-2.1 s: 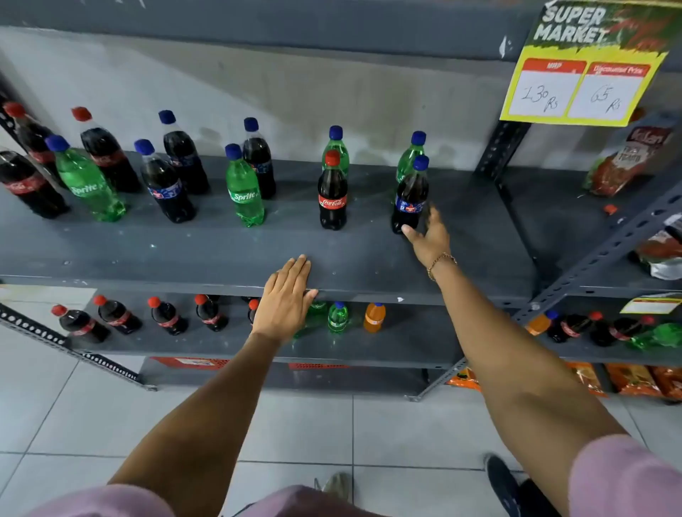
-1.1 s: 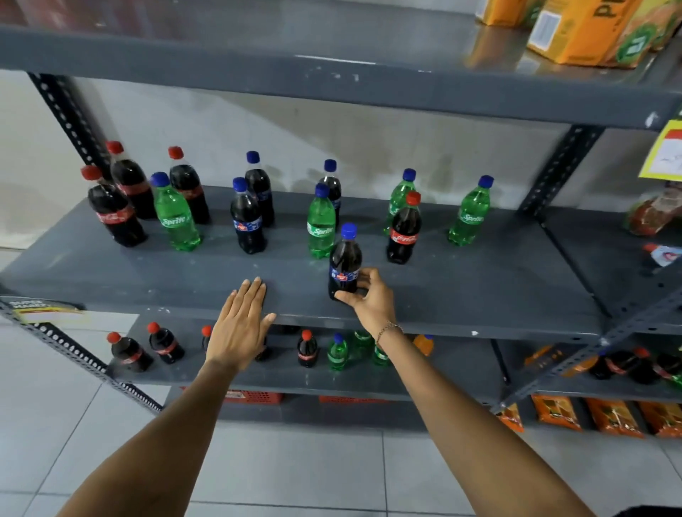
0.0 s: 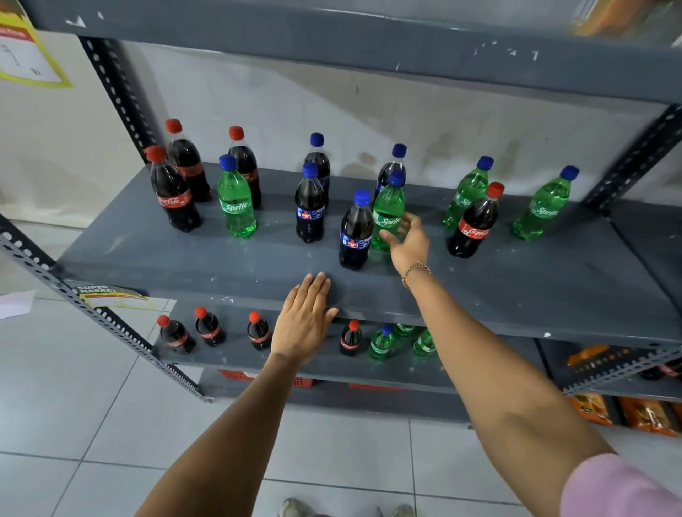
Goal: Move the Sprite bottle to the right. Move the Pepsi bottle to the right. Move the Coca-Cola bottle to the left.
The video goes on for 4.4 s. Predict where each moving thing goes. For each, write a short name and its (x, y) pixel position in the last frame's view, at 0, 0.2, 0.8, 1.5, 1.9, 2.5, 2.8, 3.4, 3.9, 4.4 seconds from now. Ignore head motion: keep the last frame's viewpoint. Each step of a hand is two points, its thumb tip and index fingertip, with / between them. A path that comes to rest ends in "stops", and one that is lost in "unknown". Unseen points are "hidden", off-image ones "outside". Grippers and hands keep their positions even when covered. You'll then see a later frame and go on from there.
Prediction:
Pepsi bottle with blue cap: (356, 232) (356, 232) (356, 232) (356, 232) (356, 232) (357, 233) (384, 225) (388, 212) stops
green Sprite bottle: (388, 212) (391, 220) (487, 264) (558, 238) stops
left hand: (332, 307)/(321, 285) (333, 306)/(321, 284) (424, 323)/(405, 296) (432, 315)/(409, 296) (369, 306)/(347, 284) (333, 306)/(320, 288) (332, 302)/(320, 286) (330, 303)/(318, 286) (369, 305)/(346, 286) (360, 306)/(338, 283)
right hand: (381, 235)/(401, 217) (388, 243)/(404, 224) (488, 286)/(504, 266) (554, 262)/(570, 243) (522, 298)/(514, 289) (347, 263)/(364, 244) (378, 251)/(387, 233) (389, 257)/(412, 235) (458, 255)/(485, 242) (457, 259)/(473, 240)

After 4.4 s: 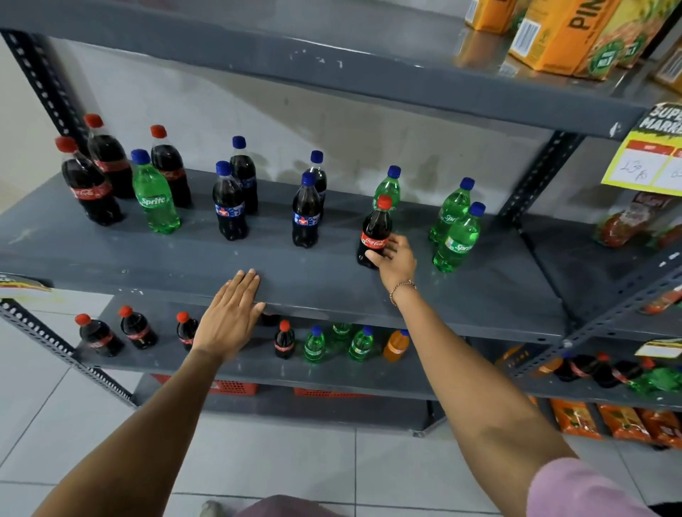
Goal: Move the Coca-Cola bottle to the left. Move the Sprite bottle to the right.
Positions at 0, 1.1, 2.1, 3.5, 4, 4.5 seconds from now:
Coca-Cola bottle with red cap: (375, 235) (123, 213) stops
green Sprite bottle: (155, 195) (155, 195) (206, 233) (383, 230) stops
left hand: (262, 298)/(250, 278) (104, 279)/(106, 264) (135, 292)/(135, 272) (245, 297)/(231, 277) (107, 284)/(103, 271) (91, 279)/(97, 264)
right hand: (364, 258)/(381, 242) (140, 217)/(152, 217) (204, 260)/(220, 239) (378, 276)/(382, 264) (179, 268)/(171, 261) (117, 246)/(145, 222)

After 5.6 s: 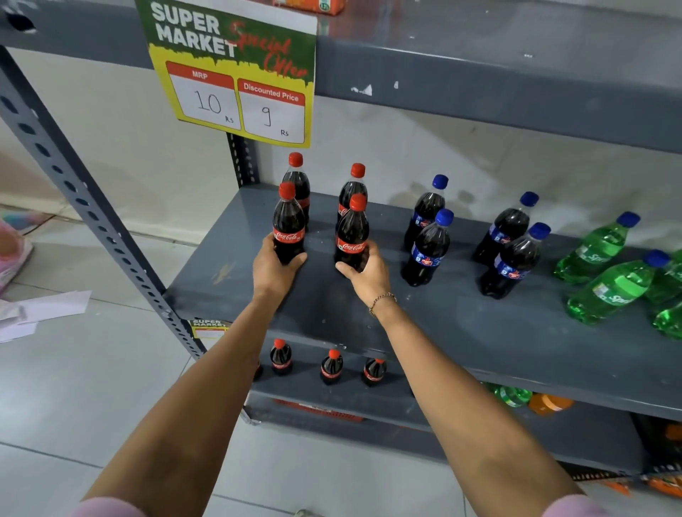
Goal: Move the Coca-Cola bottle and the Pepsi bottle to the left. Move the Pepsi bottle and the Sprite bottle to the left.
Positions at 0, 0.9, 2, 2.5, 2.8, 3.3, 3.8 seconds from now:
green Sprite bottle: (671, 319) (671, 319) (671, 319) (671, 319) (671, 319) (671, 319) outside
left hand: (305, 256)/(280, 235) (354, 262)/(335, 251) (427, 278)/(407, 268) (510, 313)/(477, 287) (515, 296)/(484, 270) (512, 301)/(484, 286) (615, 321)/(569, 295)
right hand: (337, 264)/(357, 244) (407, 282)/(434, 261) (489, 292)/(508, 282) (575, 316)/(611, 322) (577, 316)/(602, 302) (583, 312)/(594, 295) (674, 333)/outside

